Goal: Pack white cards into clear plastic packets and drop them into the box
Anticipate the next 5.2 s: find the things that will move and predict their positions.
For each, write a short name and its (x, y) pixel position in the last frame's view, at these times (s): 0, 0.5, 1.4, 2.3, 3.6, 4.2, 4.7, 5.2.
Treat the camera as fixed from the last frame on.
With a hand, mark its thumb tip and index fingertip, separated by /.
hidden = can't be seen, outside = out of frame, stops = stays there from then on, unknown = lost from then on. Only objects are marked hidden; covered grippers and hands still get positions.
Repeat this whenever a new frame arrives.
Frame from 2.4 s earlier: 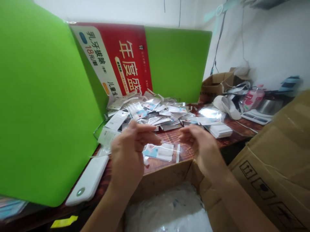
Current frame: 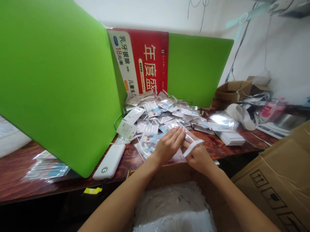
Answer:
clear packet with white printed card: (183, 134) (189, 134) (182, 165) (182, 170) (181, 169) (181, 168) stops
left hand: (179, 139)/(185, 131) (185, 141)/(189, 130) (183, 144)/(186, 148) (181, 150)/(184, 153) (180, 148)/(186, 148) (179, 148)/(186, 148) (179, 147)/(187, 143) (178, 146)/(186, 141)
right hand: (184, 149)/(174, 141) (190, 141)/(186, 137) (186, 141)/(183, 139) (186, 143)/(185, 145) (185, 141)/(184, 142) (186, 140)/(185, 141) (188, 139)/(188, 140) (190, 138)/(189, 140)

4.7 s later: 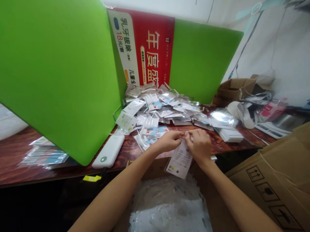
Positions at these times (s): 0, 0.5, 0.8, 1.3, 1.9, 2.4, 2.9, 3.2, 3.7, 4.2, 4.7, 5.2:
clear packet with white printed card: (180, 160) (180, 159) (180, 158) (180, 156) (180, 155) (179, 153) (178, 152) (178, 151) (177, 149) (173, 144) (168, 139) (171, 138)
thin white adhesive backing strip: hidden hidden hidden (188, 133) (189, 132) (191, 132) (191, 131) (191, 130) (193, 130) (195, 129) (210, 131) (172, 168)
left hand: (179, 141)/(187, 138) (178, 140)/(186, 136) (178, 140)/(185, 135) (178, 139)/(182, 134) (178, 138)/(181, 132) (179, 137)/(180, 132) (178, 136)/(178, 131) (177, 135)/(178, 130) (175, 134)/(177, 130) (169, 129)/(171, 126) (165, 126)/(165, 123) (168, 126)/(167, 122)
right hand: (188, 133)/(188, 135) (190, 133)/(190, 135) (191, 132)/(190, 135) (194, 133)/(192, 134) (196, 132)/(194, 134) (198, 132)/(196, 134) (199, 132)/(197, 134) (199, 132)/(197, 134) (201, 131)/(199, 134) (208, 131)/(206, 133) (213, 130)/(211, 133) (175, 159)/(175, 164)

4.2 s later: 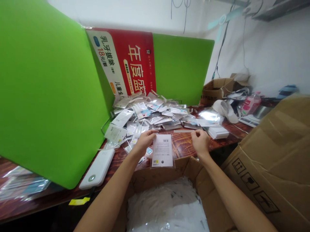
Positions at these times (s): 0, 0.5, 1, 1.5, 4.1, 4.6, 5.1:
clear packet with white printed card: (163, 150) (158, 146) (159, 145) (158, 146) hidden (168, 171) (184, 171)
thin white adhesive backing strip: (183, 131) (197, 132) (161, 175) hidden hidden hidden hidden
left hand: (157, 136)/(159, 133) (153, 133)/(154, 130) (156, 133)/(155, 130) (153, 134)/(152, 130) unknown
right hand: (194, 132)/(194, 134) (199, 130)/(198, 133) (163, 165)/(164, 171) (164, 143)/(169, 150) unknown

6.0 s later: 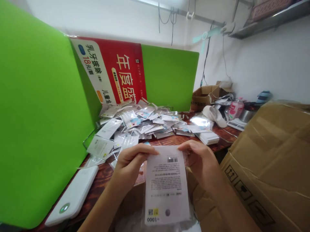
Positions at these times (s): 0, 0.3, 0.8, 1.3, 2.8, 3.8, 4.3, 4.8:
clear packet with white printed card: (167, 185) (162, 176) (174, 172) (167, 162) hidden hidden hidden hidden
clear packet with white printed card: (128, 143) (128, 143) (128, 143) (128, 143) (129, 144) (124, 143) (151, 149) (157, 150)
left hand: (149, 152)/(156, 156) (147, 149)/(153, 152) (156, 148)/(160, 138) (166, 166)/(169, 147) (136, 152)/(125, 147) (121, 156)/(121, 147) (139, 161)/(147, 145) (148, 159)/(155, 145)
right hand: (188, 145)/(179, 150) (180, 156)/(175, 147) (190, 146)/(180, 138) (180, 146)/(180, 134) (148, 182)/(144, 161) (153, 163)/(151, 160) (160, 153)/(161, 141) (165, 155)/(160, 148)

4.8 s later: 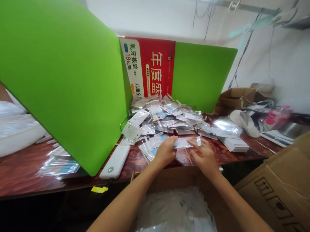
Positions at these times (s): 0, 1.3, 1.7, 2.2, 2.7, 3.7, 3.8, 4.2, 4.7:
clear packet with white printed card: (184, 142) (178, 144) (175, 148) (175, 150) (177, 150) hidden hidden hidden (177, 146)
thin white adhesive backing strip: (199, 140) (190, 150) (189, 152) hidden hidden hidden hidden (201, 142) (219, 141)
left hand: (172, 149)/(179, 138) (166, 146)/(174, 134) (167, 149)/(171, 136) (177, 152)/(181, 145) (176, 147)/(180, 133) (188, 154)/(195, 148) (189, 154)/(197, 145) (188, 155)/(196, 147) (171, 136)/(175, 132)
right hand: (191, 149)/(186, 142) (179, 155)/(176, 143) (178, 154)/(170, 145) (179, 150)/(177, 147) (179, 145)/(176, 134) (197, 145)/(195, 142) (199, 145)/(198, 143) (203, 143)/(203, 144) (225, 140)/(227, 141)

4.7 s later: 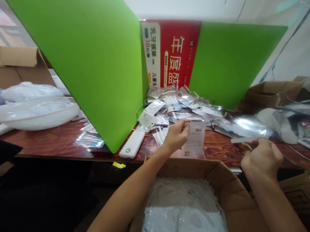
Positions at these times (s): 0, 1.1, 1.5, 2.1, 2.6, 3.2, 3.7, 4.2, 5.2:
clear packet with white printed card: (194, 139) (194, 140) (201, 159) (198, 158) (196, 158) (192, 156) (192, 153) (201, 145) (205, 156)
left hand: (188, 127)/(192, 124) (189, 124)/(189, 121) (203, 135)/(206, 132) (198, 134)/(201, 132) (194, 133)/(198, 134) (190, 132)/(193, 133) (192, 130)/(195, 127) (202, 142)/(199, 130) (196, 158)/(207, 138)
right hand: (253, 140)/(255, 141) (210, 136)/(209, 135) (216, 138)/(212, 139) (218, 140)/(215, 135) (224, 145)/(215, 140) (218, 144)/(208, 140) (217, 149)/(207, 136) (227, 139)/(220, 131) (210, 144)/(210, 148)

